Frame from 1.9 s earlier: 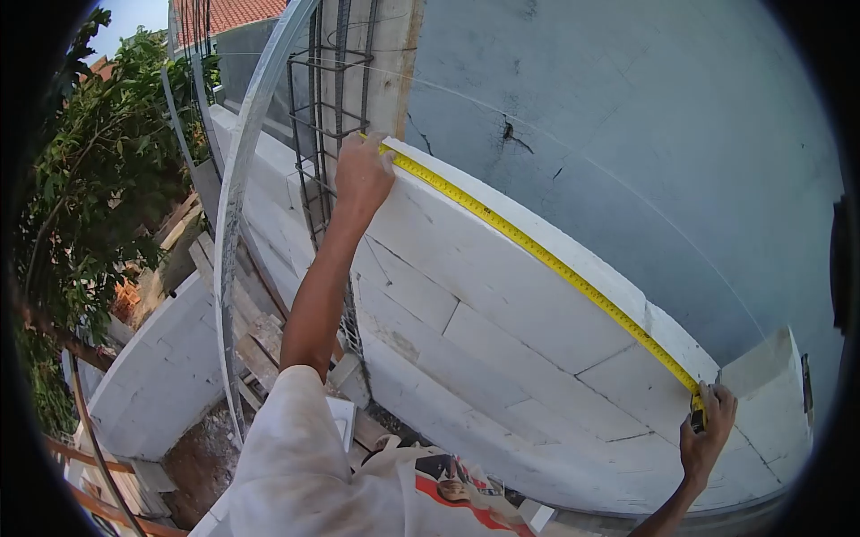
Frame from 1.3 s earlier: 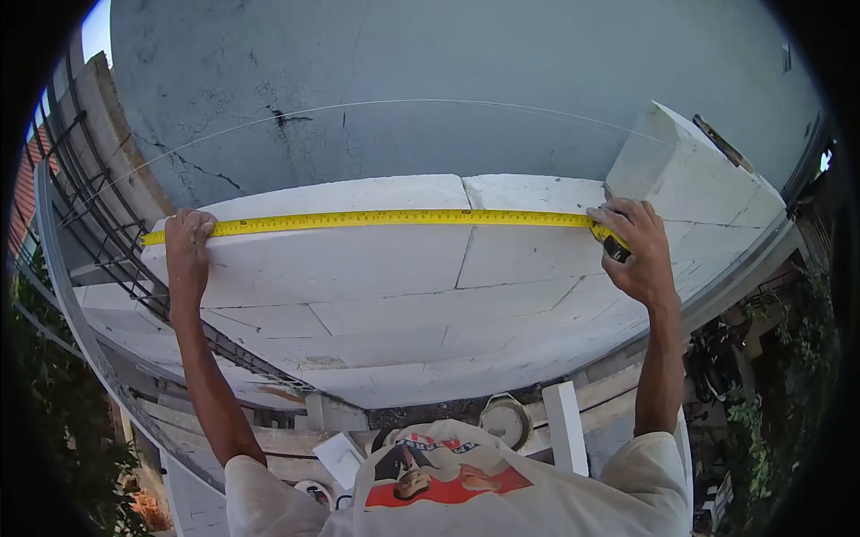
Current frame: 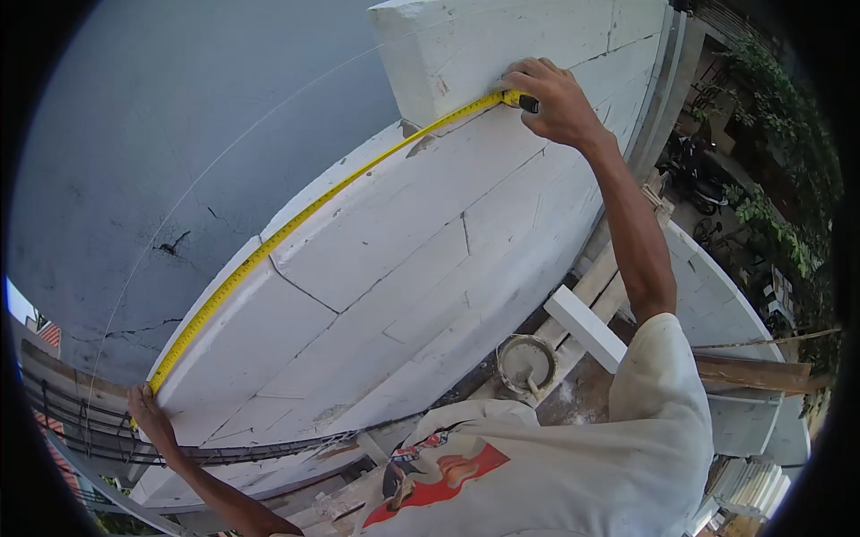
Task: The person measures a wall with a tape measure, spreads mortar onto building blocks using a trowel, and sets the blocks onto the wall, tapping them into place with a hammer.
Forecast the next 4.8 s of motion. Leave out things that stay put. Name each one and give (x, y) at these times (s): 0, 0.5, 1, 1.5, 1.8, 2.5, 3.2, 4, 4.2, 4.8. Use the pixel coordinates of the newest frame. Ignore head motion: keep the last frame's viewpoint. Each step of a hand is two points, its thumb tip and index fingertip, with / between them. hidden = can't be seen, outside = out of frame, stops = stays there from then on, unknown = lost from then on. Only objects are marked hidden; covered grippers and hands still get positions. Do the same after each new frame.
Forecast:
yellow tape measure: (523, 101) (523, 99) (521, 98) (520, 99) (517, 98) (545, 243) (457, 378) (479, 396) (448, 411) (370, 471)
left hand: (143, 388)/(145, 388) (142, 389)/(144, 389) (144, 388)/(146, 389) (144, 386)/(147, 389) (144, 387)/(146, 391) (183, 413)/(178, 410) (424, 391)/(418, 385) (473, 460)/(456, 471) (461, 464)/(450, 474) (443, 479)/(438, 485)
right hand: (534, 105)/(507, 83) (531, 101)/(502, 85) (531, 101)/(503, 84) (533, 100)/(502, 85) (531, 100)/(504, 84) (549, 253)/(523, 236) (474, 391)/(449, 371) (475, 396)/(477, 394) (440, 409)/(447, 407) (372, 473)/(367, 464)

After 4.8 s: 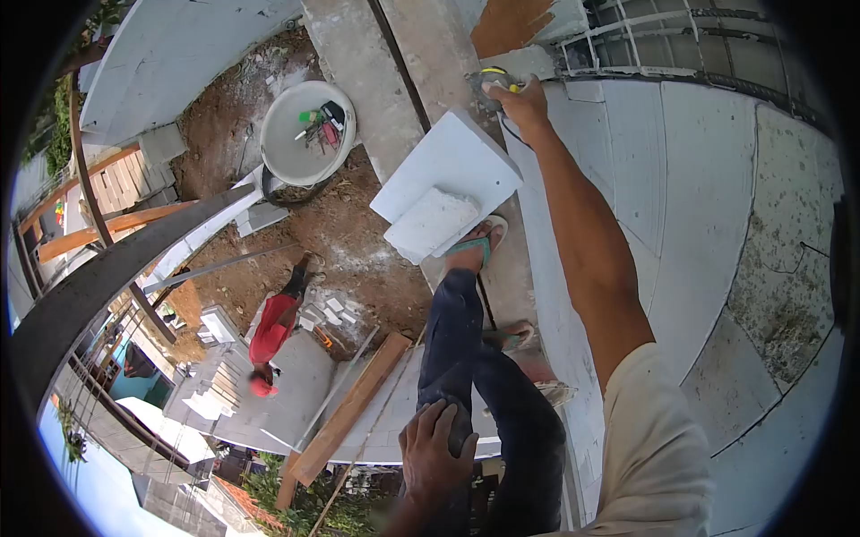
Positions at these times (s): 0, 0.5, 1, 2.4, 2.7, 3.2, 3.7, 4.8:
yellow tape measure: (493, 83) (455, 78) (455, 78) hidden hidden hidden hidden hidden
small white block piece: (430, 224) (420, 231) (482, 325) outside (584, 516) (550, 444) (551, 449) (573, 419)
mortar trowel: (511, 403) (511, 403) (511, 403) (511, 403) (511, 403) (525, 404) (478, 416) (570, 432)
left hand: (472, 440)/(452, 408) (475, 436)/(455, 406) (491, 453)/(463, 429) outside (605, 522)/(586, 520) (569, 445)/(555, 432) (571, 455)/(564, 438) (593, 425)/(592, 404)
right hand: (487, 88)/(513, 80) (431, 208)/(412, 170) (497, 383)/(486, 330) outside (507, 489)/(499, 484) (516, 414)/(508, 412) (466, 432)/(464, 425) (556, 458)/(549, 450)

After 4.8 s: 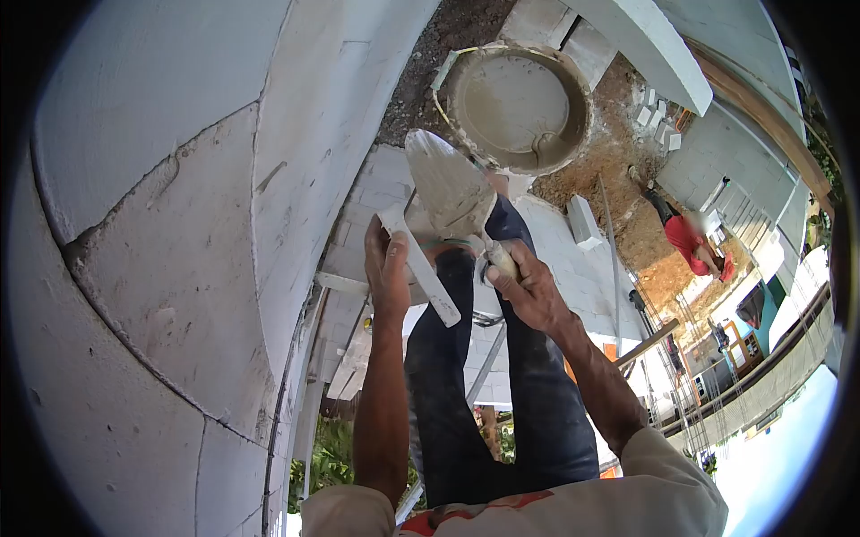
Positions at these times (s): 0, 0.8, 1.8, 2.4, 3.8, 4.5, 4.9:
small white block piece: (421, 266) (400, 276) (395, 268) (376, 257) (456, 274) (468, 214) (478, 183)
mortar trowel: (457, 196) (383, 219) (369, 211) (380, 208) (467, 140) (565, 103) (542, 130)
left hand: (393, 236)/(387, 214) (362, 228)/(389, 226) (367, 235)/(372, 227) (336, 238)/(355, 212) (391, 269)/(439, 263) (436, 204)/(472, 197) (438, 169)/(474, 164)
right hand: (493, 266)/(501, 248) (444, 252)/(442, 248) (430, 252)/(432, 240) (430, 246)/(432, 234) (487, 253)/(483, 223) (577, 154)/(584, 141) (566, 167)/(564, 157)

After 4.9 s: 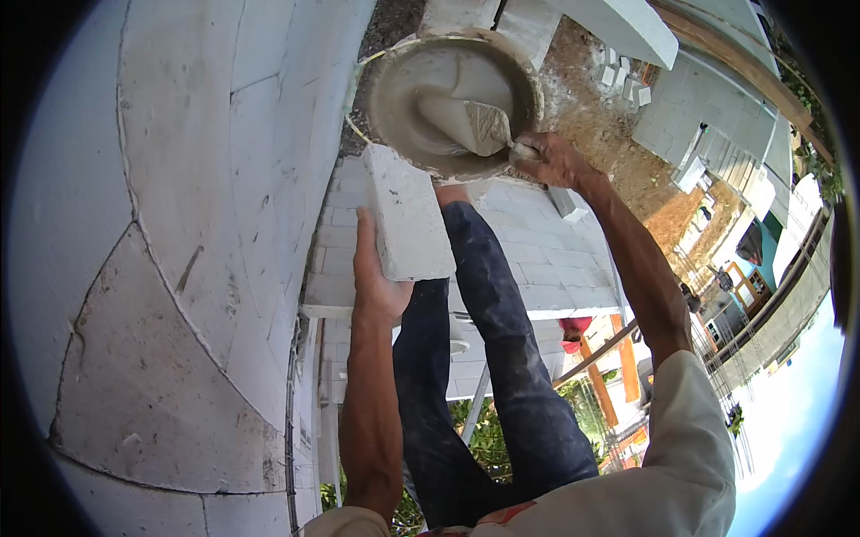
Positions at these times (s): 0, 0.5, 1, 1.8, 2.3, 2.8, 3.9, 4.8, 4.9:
small white block piece: (407, 215) (434, 198) (437, 188) (403, 215) (411, 209) (387, 336) outside outside outside
mortar trowel: (480, 128) (481, 184) (533, 218) (511, 195) (484, 192) (526, 150) hidden hidden hidden
left hand: (357, 213)/(401, 193) (388, 181)/(429, 166) (380, 187)/(426, 169) (361, 220)/(399, 196) (357, 211)/(412, 196) (306, 345)/(390, 304) outside outside outside
right hand: (517, 164)/(515, 151) (528, 251)/(527, 218) (554, 299)/(560, 265) (543, 280)/(545, 241) (517, 257)/(521, 226) (524, 314)/(546, 238) outside outside outside

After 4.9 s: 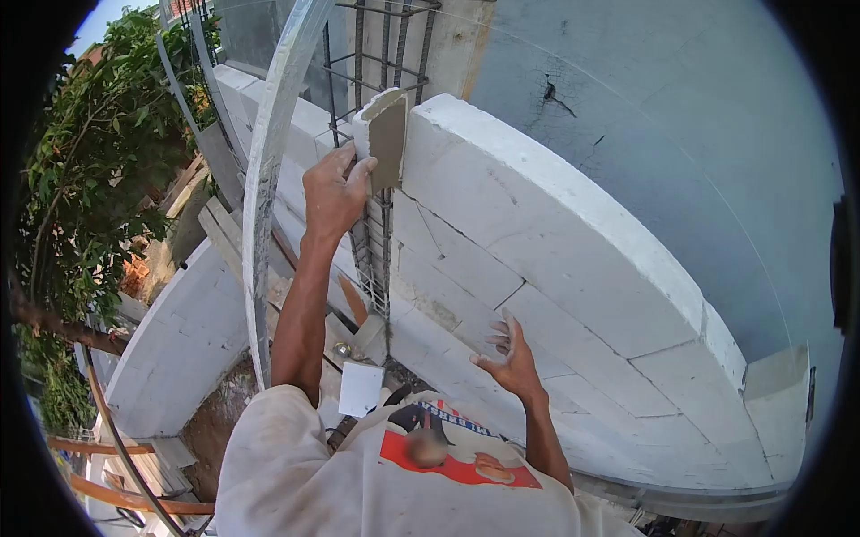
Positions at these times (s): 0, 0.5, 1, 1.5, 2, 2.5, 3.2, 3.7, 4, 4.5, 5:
small white block piece: (383, 140) (390, 132) (390, 131) (384, 114) (387, 83) (389, 90) (376, 84) (401, 89) (405, 85) (407, 89) (408, 94)
left hand: (369, 161)/(363, 146) (374, 148)/(363, 132) (378, 144)/(368, 129) (369, 133)/(355, 111) (372, 109)/(354, 87) (376, 117)/(359, 96) (371, 119)/(355, 100) (384, 117)/(374, 99) (387, 111)/(382, 98) (396, 104)/(374, 92) (382, 110)/(398, 102)
right hand: (472, 362)/(508, 309) (478, 385)/(507, 344) (460, 370)/(480, 325) (493, 302)/(513, 244) (493, 292)/(505, 229) (471, 66)/(475, 36) (402, 17)/(412, 16) (409, 17)/(422, 16) (408, 11)/(423, 23) (410, 19)/(431, 28) (406, 22)/(423, 15)

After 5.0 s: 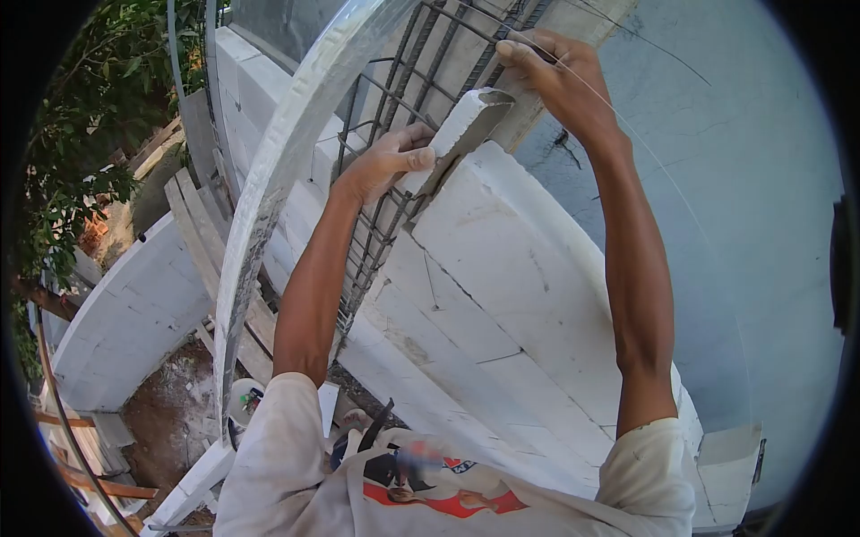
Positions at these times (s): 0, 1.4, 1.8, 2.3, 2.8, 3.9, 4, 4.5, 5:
small white block piece: (460, 136) (459, 139) (444, 153) (445, 153) (458, 146) (457, 151) (462, 147) (448, 159) (447, 160)
left hand: (434, 154)/(437, 135) (432, 182)/(428, 157) (417, 198)/(416, 170) (413, 196)/(412, 168) (423, 191)/(421, 164) (429, 187)/(425, 165) (429, 187)/(427, 165) (426, 199)/(419, 184) (438, 171)/(427, 152)
right hand: (502, 55)/(512, 47) (508, 50)/(514, 69) (515, 47)/(524, 70) (514, 50)/(520, 68) (511, 46)/(519, 56) (513, 49)/(529, 64) (512, 47)/(527, 62) stops

